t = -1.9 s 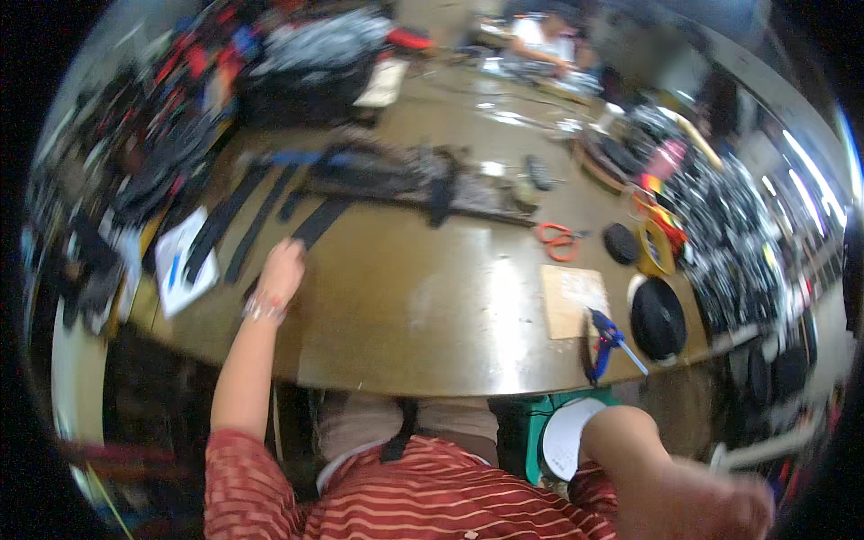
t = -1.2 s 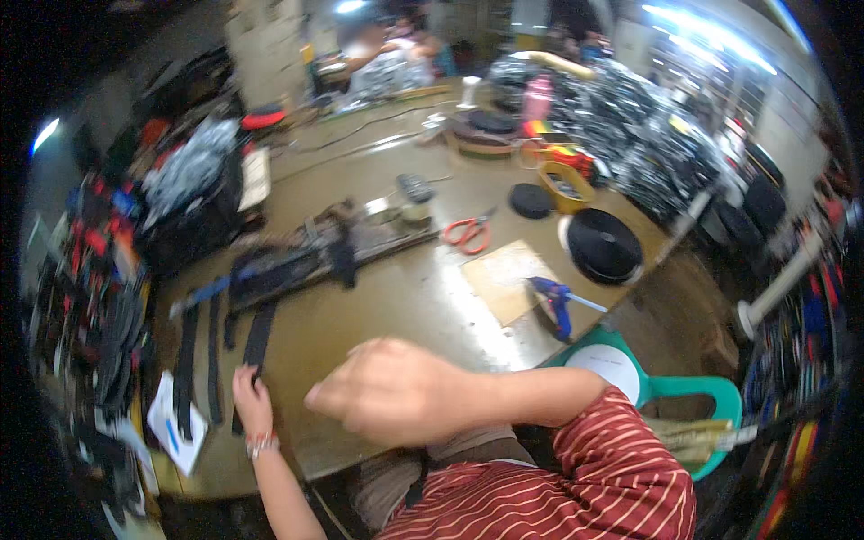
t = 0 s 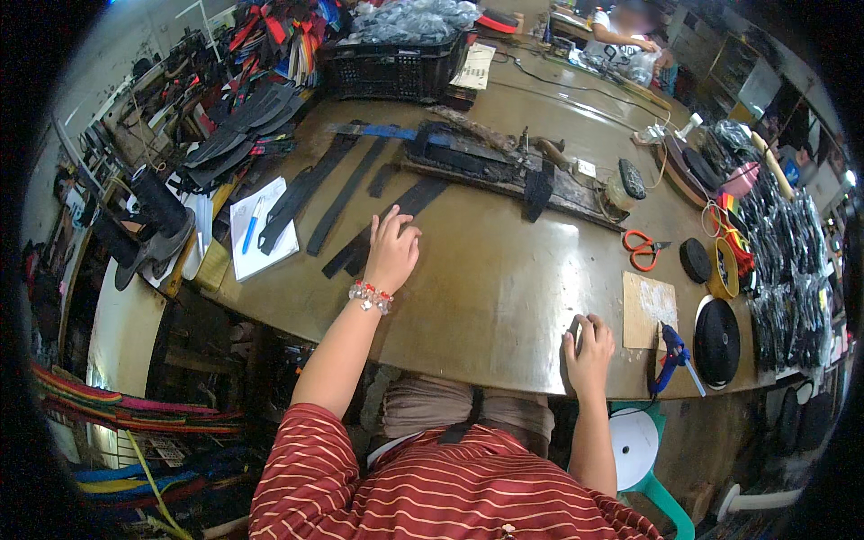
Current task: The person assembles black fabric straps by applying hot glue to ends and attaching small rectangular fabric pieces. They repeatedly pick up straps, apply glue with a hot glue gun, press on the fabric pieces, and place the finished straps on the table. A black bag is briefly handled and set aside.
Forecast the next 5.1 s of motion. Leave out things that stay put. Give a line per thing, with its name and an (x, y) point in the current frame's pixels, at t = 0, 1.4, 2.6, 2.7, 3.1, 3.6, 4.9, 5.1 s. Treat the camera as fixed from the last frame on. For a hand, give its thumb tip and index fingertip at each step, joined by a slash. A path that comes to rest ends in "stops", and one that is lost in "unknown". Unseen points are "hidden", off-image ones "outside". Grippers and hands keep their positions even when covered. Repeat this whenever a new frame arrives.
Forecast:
black webbing strap with buckle: (311, 180) (311, 180) (311, 180) (319, 178) (356, 194) (383, 232) (469, 305) (483, 314)
black webbing strap with buckle: (313, 182) (313, 182) (313, 182) (322, 180) (360, 198) (384, 235) (464, 333) (475, 339)
left hand: (412, 241)/(415, 237) (323, 245)/(313, 229) (280, 238)/(271, 225) (291, 237)/(282, 227) (367, 219)/(385, 200) (321, 157)/(334, 152) (366, 277)/(347, 250) (394, 292)/(389, 256)
right hand: (569, 337)/(581, 319) (578, 329)/(585, 317) (571, 331)/(579, 319) (570, 329)/(578, 317) (428, 286)/(435, 258) (452, 291)/(456, 275) (573, 350)/(573, 341) (587, 351)/(584, 341)

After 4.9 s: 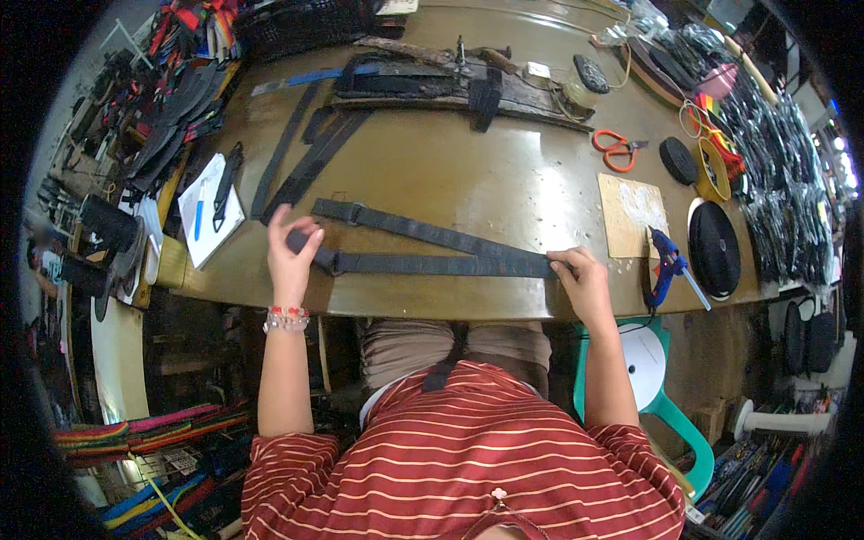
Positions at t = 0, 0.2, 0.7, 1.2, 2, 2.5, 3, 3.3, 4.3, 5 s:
black webbing strap with buckle: (429, 234) (445, 240) (458, 232) (462, 219) stops
blue hot glue gun: (667, 259) (667, 259) (667, 259) (689, 228) (593, 244) (577, 281) (601, 288) (675, 257) stops
small black velcro piece: hidden hidden hidden hidden hidden hidden hidden hidden (558, 219) (533, 242)
left hand: (313, 228)/(291, 205) (340, 237)/(325, 200) (485, 317)/(497, 279) (503, 298)/(501, 240) (506, 297)/(503, 240) (495, 281)/(503, 239) unknown
right hand: (554, 267)/(552, 256) (569, 266)/(563, 255) (574, 268)/(572, 254) (678, 247)/(693, 250) (581, 261)/(601, 249) (567, 303)/(587, 286) (601, 300)/(622, 287) (669, 260)/(676, 264) (554, 240)/(563, 224) (537, 259)/(541, 246)

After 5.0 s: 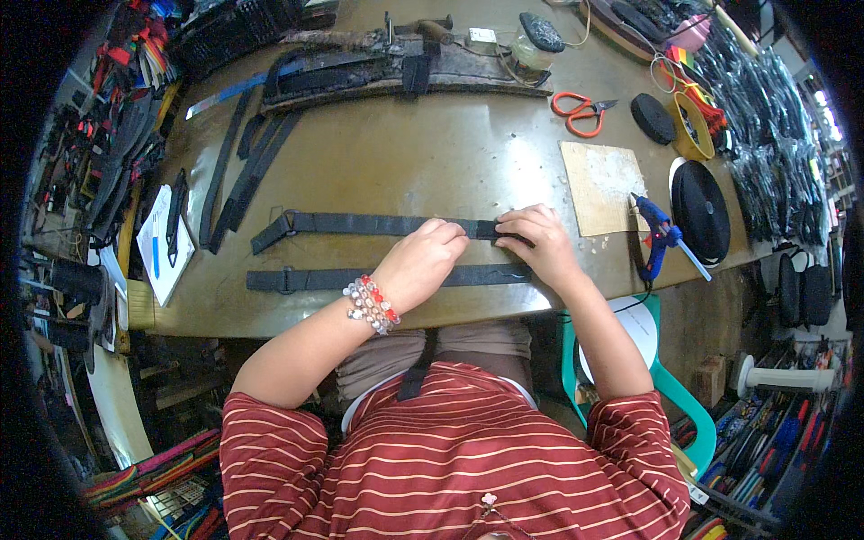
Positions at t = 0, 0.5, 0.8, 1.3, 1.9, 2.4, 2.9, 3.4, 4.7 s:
small black velcro piece: (489, 231) (495, 230) (506, 230) stops
small black velcro piece: hidden hidden hidden hidden (417, 71) (510, 236) (494, 271) (490, 274) (512, 272)
left hand: (451, 257)/(462, 241) (463, 249)/(471, 236) (484, 242)/(482, 233) (483, 249)/(484, 239) (427, 87)/(407, 86) (504, 231)/(502, 231) (462, 292)/(463, 283) (455, 300)/(467, 285) (364, 299)/(363, 290)
right hand: (500, 246)/(502, 230) (518, 237)/(517, 224) (529, 248)/(530, 235) (531, 249)/(529, 238) (532, 250)/(533, 228) (527, 253)/(525, 235) (506, 287)/(507, 271) (502, 289)/(500, 275) (652, 231)/(671, 219)

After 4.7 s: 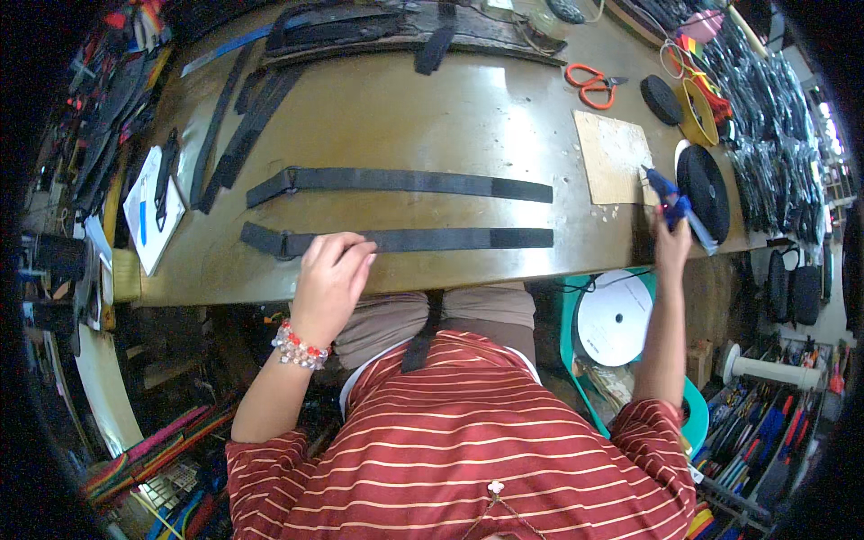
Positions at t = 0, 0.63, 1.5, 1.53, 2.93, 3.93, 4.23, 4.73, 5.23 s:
blue hot glue gun: (670, 200) (463, 163) (457, 226) (457, 227) (669, 208) stops
small black velcro piece: hidden hidden hidden hidden (422, 40) (455, 160) (421, 180) (418, 183) (430, 183)
left hand: (368, 260)/(368, 249) (365, 206)/(378, 178) (388, 211)/(379, 179) (388, 211)/(379, 179) (418, 60)/(410, 44) (371, 188)/(381, 165) (366, 208)/(382, 187) (365, 206)/(384, 187) (404, 196)/(407, 182)
right hand: (657, 208)/(675, 198) (456, 187)/(492, 171) (457, 250)/(484, 222) (458, 249)/(485, 221) (598, 220)/(614, 219) (462, 182)/(465, 165) (436, 194)/(436, 180) (437, 198)/(435, 183) (458, 199)/(455, 185)

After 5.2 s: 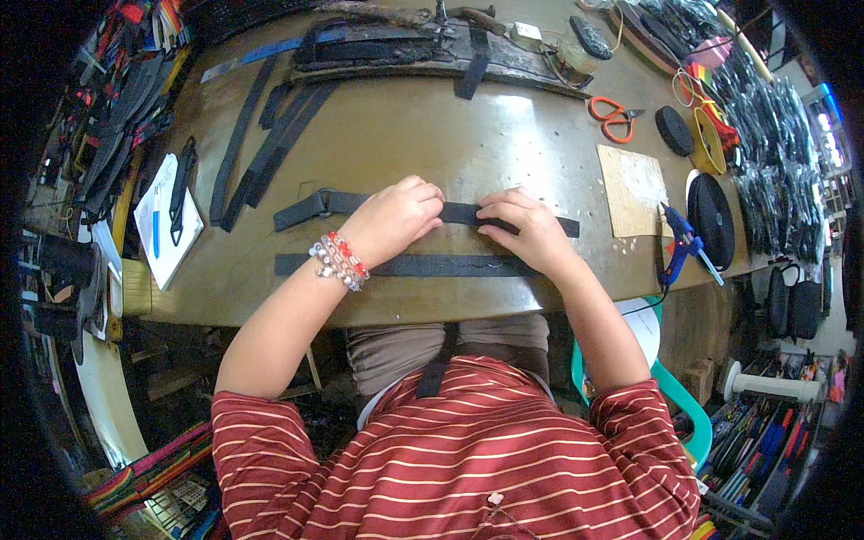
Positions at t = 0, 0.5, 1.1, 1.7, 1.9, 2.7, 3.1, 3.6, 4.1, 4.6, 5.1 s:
black webbing strap with buckle: (435, 211) (435, 211) (435, 211) (435, 211) (435, 211) (435, 211) (435, 211) (435, 211) (457, 186) (422, 157) (339, 240)
black webbing strap with buckle: (427, 265) (427, 265) (427, 265) (427, 265) (427, 265) (427, 265) (427, 265) (427, 265) (449, 211) (398, 160) (327, 232)
small black velcro piece: (566, 227) (566, 227) (566, 227) (566, 227) (566, 227) (566, 227) (566, 227) (566, 227) (522, 258) hidden hidden
small black velcro piece: (565, 267) (565, 267) (565, 267) (565, 267) (565, 267) (565, 267) (565, 267) (565, 267) (514, 280) hidden hidden
small black velcro piece: (471, 78) (471, 78) (492, 223) (446, 264) (446, 263) (465, 265) (461, 267) (461, 267) (470, 235) hidden hidden
left hand: (436, 226)/(439, 211) (453, 177)/(449, 173) (476, 221)/(481, 211) (407, 290)/(417, 274) (407, 291)/(417, 274) (442, 279)/(439, 266) (430, 285)/(439, 271) (411, 287)/(415, 255) (436, 183)/(414, 148) (417, 231)/(413, 179) (424, 195)/(411, 175)
right hand: (488, 230)/(486, 217) (505, 227)/(488, 214) (502, 244)/(510, 231) (471, 279)/(466, 261) (471, 280)/(467, 261) (487, 281)/(488, 268) (479, 289)/(476, 280) (528, 259)/(516, 235) (533, 301)/(530, 277) (477, 318)/(466, 289) (486, 168)/(478, 143)

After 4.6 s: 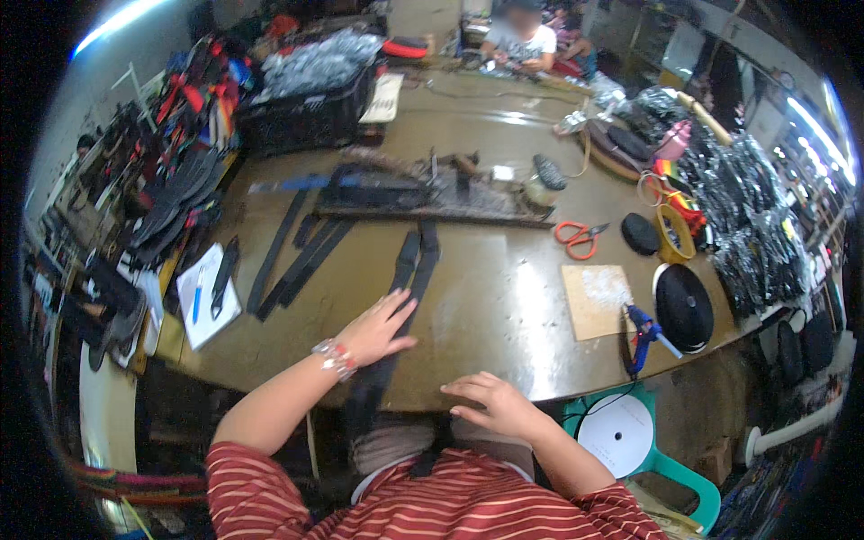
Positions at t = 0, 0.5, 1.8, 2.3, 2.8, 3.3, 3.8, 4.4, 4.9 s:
black webbing strap with buckle: (419, 286) (349, 347) (405, 318) (361, 339) (213, 198) (247, 233) stops
black webbing strap with buckle: (400, 288) (340, 339) (403, 320) (362, 342) (198, 213) (275, 236) stops
left hand: (412, 344)/(410, 303) (417, 316)/(408, 300) (350, 349)/(348, 318) (264, 369)/(277, 343) (175, 146)/(187, 131) (237, 246)/(238, 236) (270, 288)/(261, 269) (250, 278)/(240, 254) (258, 287)/(258, 276)
right hand: (455, 411)/(447, 389) (468, 295)/(461, 274) (490, 294)/(495, 283) (484, 298)/(481, 292) (484, 293)/(478, 294) (487, 298)/(481, 298) (479, 299)/(473, 298) (465, 302)/(459, 302) (469, 303)/(465, 302)

